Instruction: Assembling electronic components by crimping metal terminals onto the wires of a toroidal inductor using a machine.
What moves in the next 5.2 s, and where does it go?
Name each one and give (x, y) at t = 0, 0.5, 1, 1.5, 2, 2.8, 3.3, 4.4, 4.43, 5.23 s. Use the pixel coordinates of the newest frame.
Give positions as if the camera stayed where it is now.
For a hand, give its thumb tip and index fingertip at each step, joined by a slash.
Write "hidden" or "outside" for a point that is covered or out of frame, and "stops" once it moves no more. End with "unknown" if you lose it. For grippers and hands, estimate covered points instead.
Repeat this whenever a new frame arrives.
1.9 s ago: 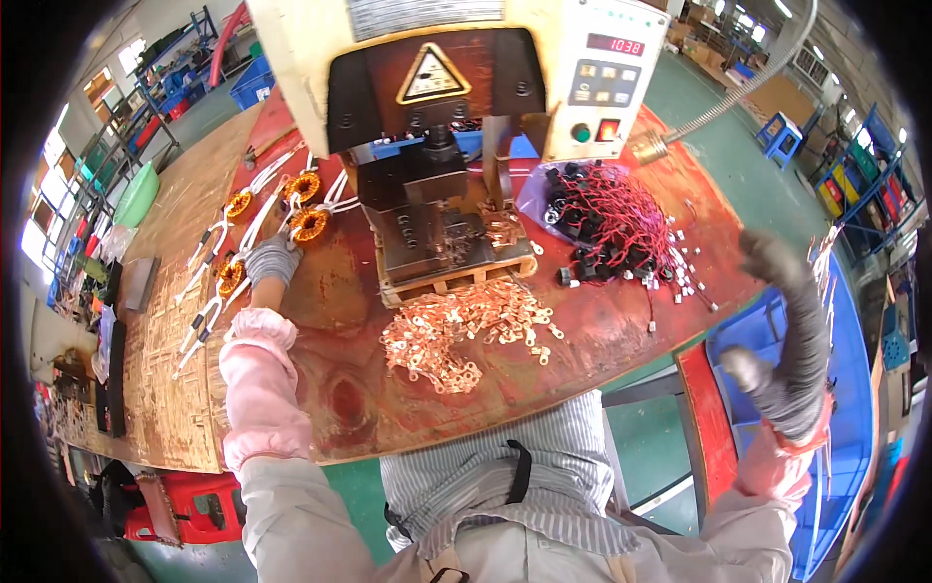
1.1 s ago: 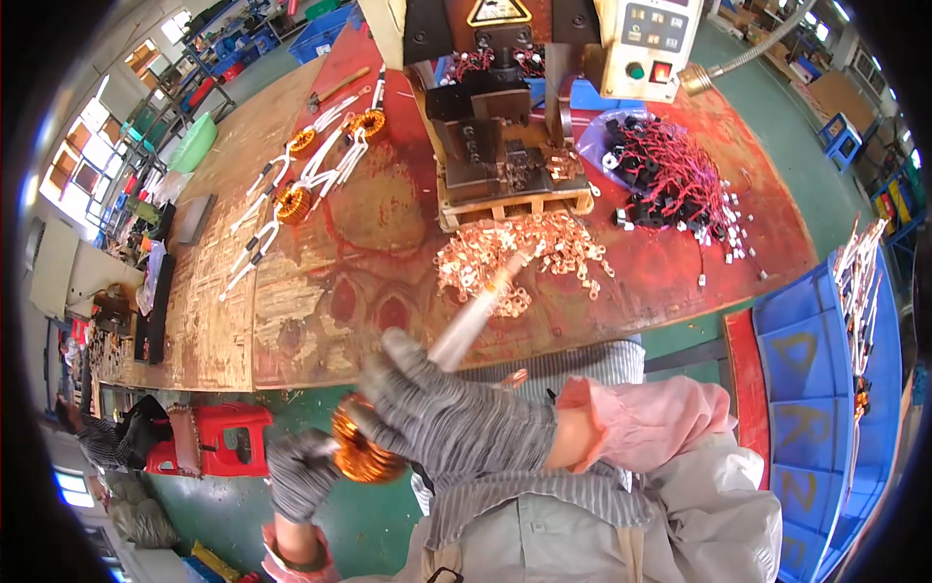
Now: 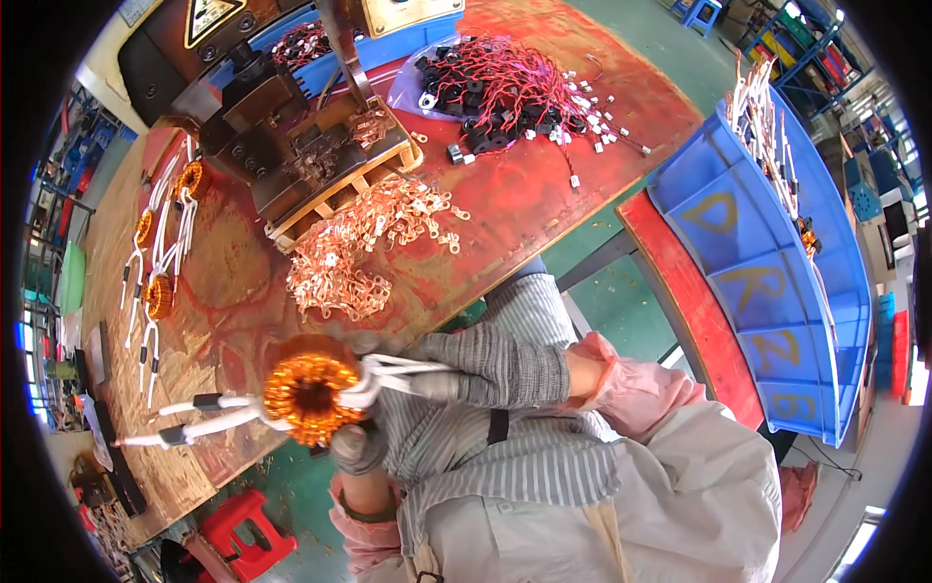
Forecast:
copper toroidal inductor with white leads: (312, 394) (237, 298) (240, 248) (251, 242) (250, 245) (254, 244) (255, 239) (302, 246) (309, 248) (177, 336)
black ring sensor with red wires: hidden hidden hidden (522, 125) (478, 165) (419, 224) (394, 220) (329, 224) (331, 237) (243, 318)
left hand: (349, 430)/(343, 366) (234, 356)/(259, 295) (241, 286)/(270, 220) (255, 279)/(283, 220) (257, 280)/(284, 224) (262, 279)/(287, 223) (263, 274)/(289, 219) (301, 285)/(328, 242) (310, 286)/(333, 244) (220, 367)/(204, 291)
right hand: (421, 397)/(400, 367) (438, 254)/(439, 257) (460, 147)/(468, 138) (565, 83)/(535, 83) outside (436, 208)/(430, 192) (409, 236)/(411, 202) (358, 243)/(360, 212) (349, 245)/(348, 215) (310, 217)/(313, 198)

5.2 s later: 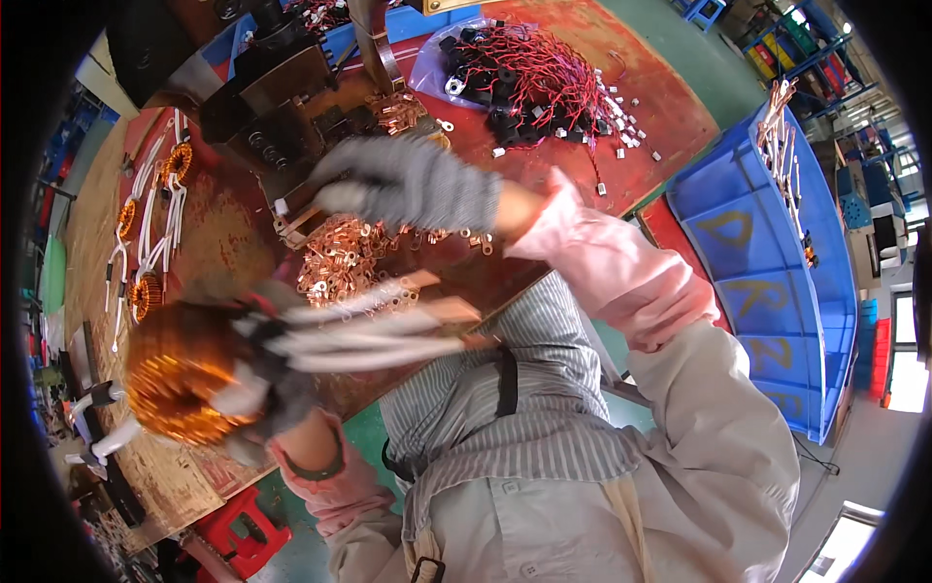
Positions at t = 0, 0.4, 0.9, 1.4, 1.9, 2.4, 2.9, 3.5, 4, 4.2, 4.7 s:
copper toroidal inductor with white leads: (186, 375) (184, 266) (198, 257) (197, 260) (201, 265) (198, 270) (198, 264) (190, 270) (192, 268) (188, 271) (188, 287)
black ring sensor with red wires: (262, 344) (233, 245) (246, 233) (248, 235) (255, 237) (247, 236) (241, 230) (235, 236) (237, 234) (234, 235) (235, 274)
copper ring terminal: hidden hidden hidden hidden (347, 168) (324, 162) (321, 160) (321, 151) (317, 167) (312, 171) (350, 247)
left hand: (244, 406)/(210, 314) (188, 303)/(198, 239) (206, 286)/(213, 233) (213, 290)/(214, 236) (220, 295)/(220, 244) (221, 293)/(217, 250) (210, 293)/(222, 244) (213, 283)/(213, 253) (215, 283)/(212, 252) (211, 288)/(204, 256) (196, 329)/(180, 255)
right hand: (333, 223)/(333, 199) (422, 243)/(417, 229) (419, 244)/(413, 237) (413, 189)/(405, 176) (364, 157)/(361, 154) (340, 154)/(340, 152) (336, 147)/(332, 144) (334, 133)/(336, 131) (352, 118)/(355, 114) (360, 109)/(362, 109) (367, 232)/(359, 217)

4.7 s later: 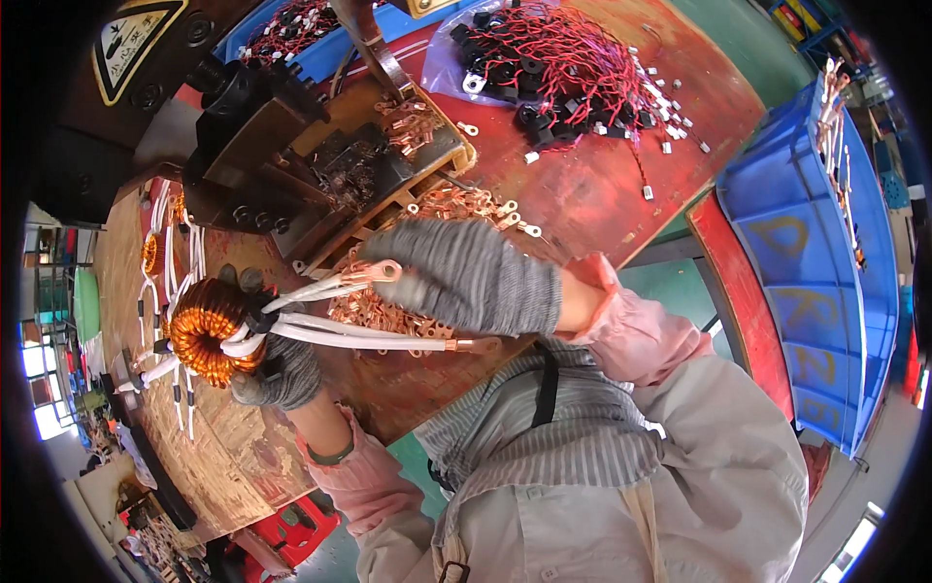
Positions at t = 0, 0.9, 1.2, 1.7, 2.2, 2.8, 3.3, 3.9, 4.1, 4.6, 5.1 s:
copper toroidal inductor with white leads: (216, 332) (211, 332) (206, 333) (207, 324) (210, 320) (207, 320) (209, 319) (212, 318) (209, 318) (214, 317) (221, 307)
black ring sensor with red wires: (262, 312) (266, 325) (262, 332) (262, 325) (263, 320) (258, 319) (259, 318) (262, 318) (261, 318) (267, 320) (273, 301)
copper ring terminal: hidden hidden hidden hidden hidden hidden hidden (415, 270) (393, 222) (344, 225) (340, 203)
left hand: (229, 377)/(204, 298) (221, 393)/(192, 302) (218, 384)/(197, 304) (217, 369)/(195, 289) (216, 364)/(198, 289) (211, 363)/(192, 294) (212, 363)/(198, 288) (215, 362)/(202, 289) (214, 363)/(200, 292) (218, 361)/(207, 291) (225, 356)/(208, 283)
right hand: (391, 282)/(381, 259) (392, 388)/(374, 363) (439, 271)/(435, 243) (438, 240)/(433, 227) (442, 229)/(440, 215) (457, 279)/(443, 262) (474, 277)/(451, 265) (434, 263)/(421, 250) (409, 209)/(405, 203) (364, 206)/(359, 203) (360, 186)/(356, 180)

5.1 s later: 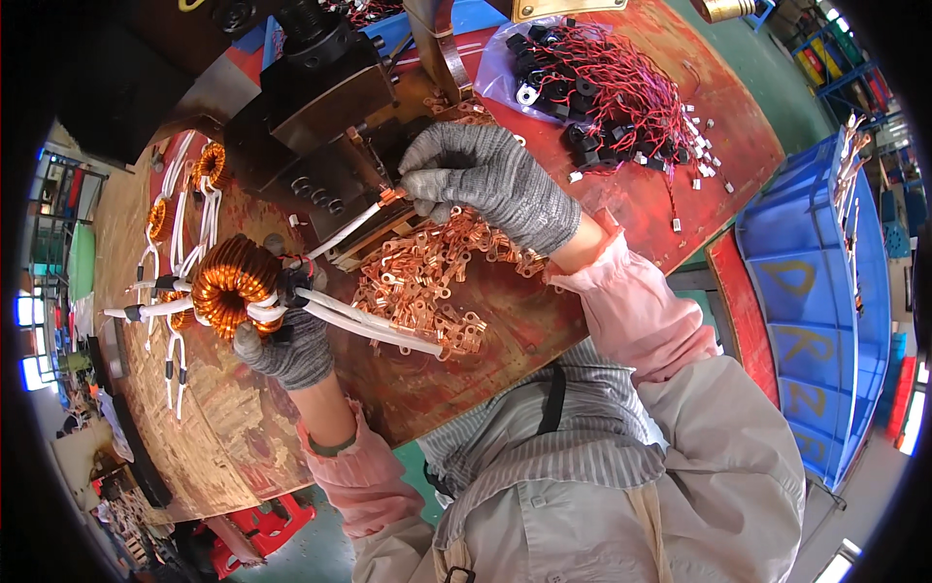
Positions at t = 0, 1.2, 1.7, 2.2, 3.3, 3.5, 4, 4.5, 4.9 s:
copper toroidal inductor with white leads: (236, 289) (231, 277) (231, 279) (232, 279) (217, 313) (240, 319) (302, 419) (836, 408) (861, 276)
black ring sensor with red wires: (294, 289) (275, 268) (274, 267) (275, 267) (275, 330) (314, 337) (406, 415) hidden hidden
copper ring terminal: (390, 195) (378, 172) (370, 175) (371, 175) (380, 306) (446, 301) hidden hidden hidden
left hand: (236, 343)/(223, 261) (220, 327)/(227, 246) (217, 322)/(222, 251) (222, 327)/(228, 243) (232, 360)/(223, 280) (240, 379)/(239, 300) (360, 457)/(289, 391) (778, 477)/(859, 354) (666, 461)/(698, 405)
right hand: (417, 181)/(410, 173) (397, 153)/(392, 148) (418, 125)/(417, 123) (459, 95)/(454, 98) (411, 299)/(421, 298) (462, 347)/(464, 341) (447, 502)/(398, 403) (687, 436)/(719, 344) unknown

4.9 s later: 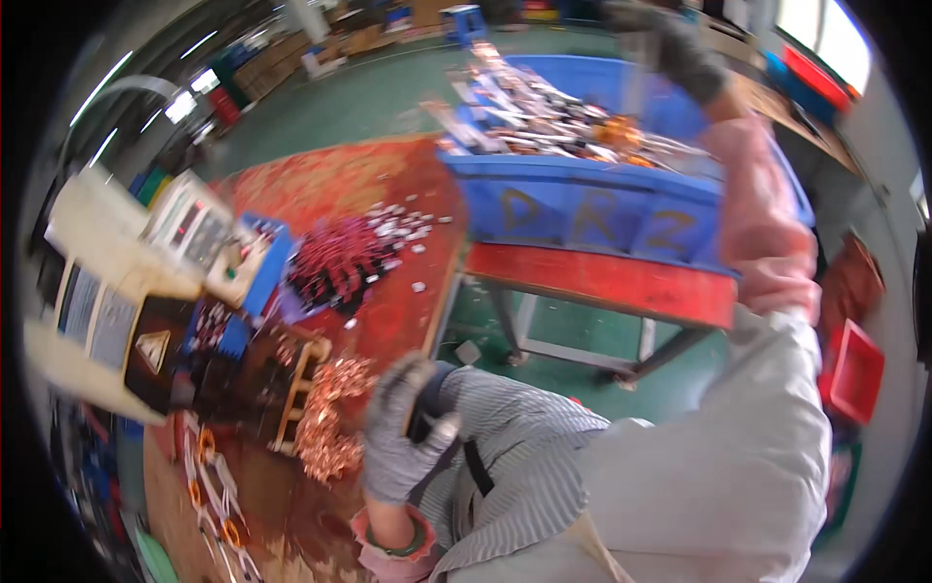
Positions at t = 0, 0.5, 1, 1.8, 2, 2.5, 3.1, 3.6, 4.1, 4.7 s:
copper toroidal inductor with white leads: (558, 124) (627, 83) hidden hidden hidden hidden hidden hidden hidden hidden
copper toroidal inductor with white leads: (232, 532) (232, 532) (235, 524) (266, 574) outside (299, 504) (290, 511) (264, 477) (264, 482) (272, 494)
left hand: (459, 418)/(424, 369) (344, 499)/(330, 486) (245, 523)/(225, 525) (286, 576)/(263, 580) outside (421, 547)/(386, 529) (305, 534)/(302, 489) (282, 514)/(273, 459) (279, 511)/(277, 463) (291, 504)/(284, 468)
right hand: (639, 11)/(630, 18) (662, 94)/(661, 83) (645, 71)/(641, 53) (326, 557)/(305, 560) (291, 562)/(269, 557) (350, 480)/(337, 464) (348, 322)/(348, 308) (362, 296)/(355, 286) (277, 189)/(280, 184) (333, 365)/(336, 361)

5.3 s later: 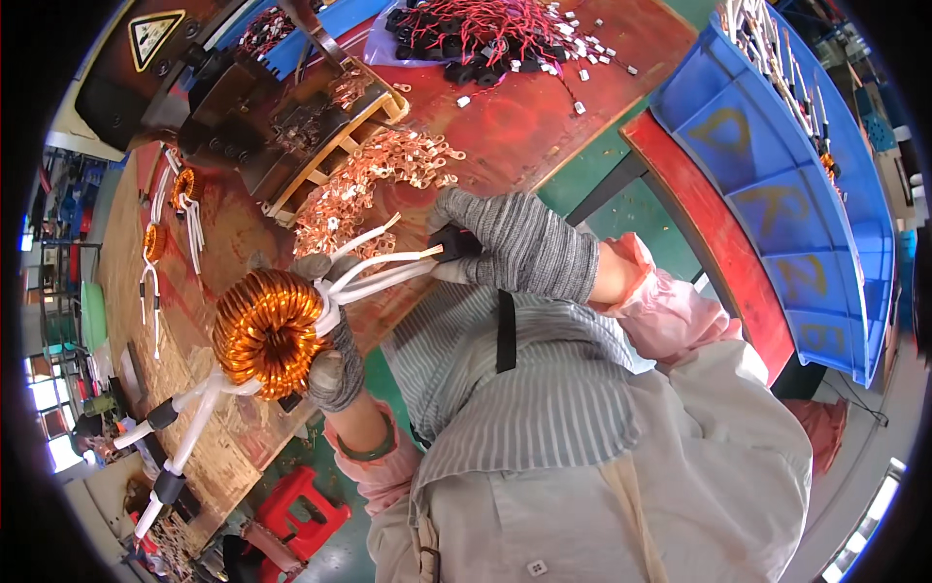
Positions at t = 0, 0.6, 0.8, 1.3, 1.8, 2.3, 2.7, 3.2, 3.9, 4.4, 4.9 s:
copper toroidal inductor with white leads: (271, 334) (291, 335) (294, 333) (300, 335) (303, 321) (325, 333) (314, 372) (268, 356) (207, 255) (207, 257) (211, 265)
black ring sensor with red wires: (453, 243) (464, 242) (457, 239) (445, 255) (426, 256) (419, 326) (416, 358) (347, 326) (249, 234) (250, 237) (256, 254)
left hand: (311, 345)/(284, 281) (350, 355)/(303, 293) (354, 358)/(299, 287) (339, 370)/(304, 289) (332, 351)/(316, 281) (355, 385)/(367, 297) (333, 396)/(350, 304) (267, 405)/(282, 306) (210, 286)/(220, 231) (211, 291)/(219, 233) (214, 305)/(211, 245)
right hand: (450, 270)/(454, 235) (473, 266)/(470, 232) (467, 265)/(466, 234) (456, 258)/(442, 226) (429, 285)/(432, 233) (355, 279)/(366, 229) (344, 232)/(350, 196) (416, 266)/(424, 241) (447, 170)/(461, 154) (445, 167)/(462, 153) (444, 181)/(450, 161)

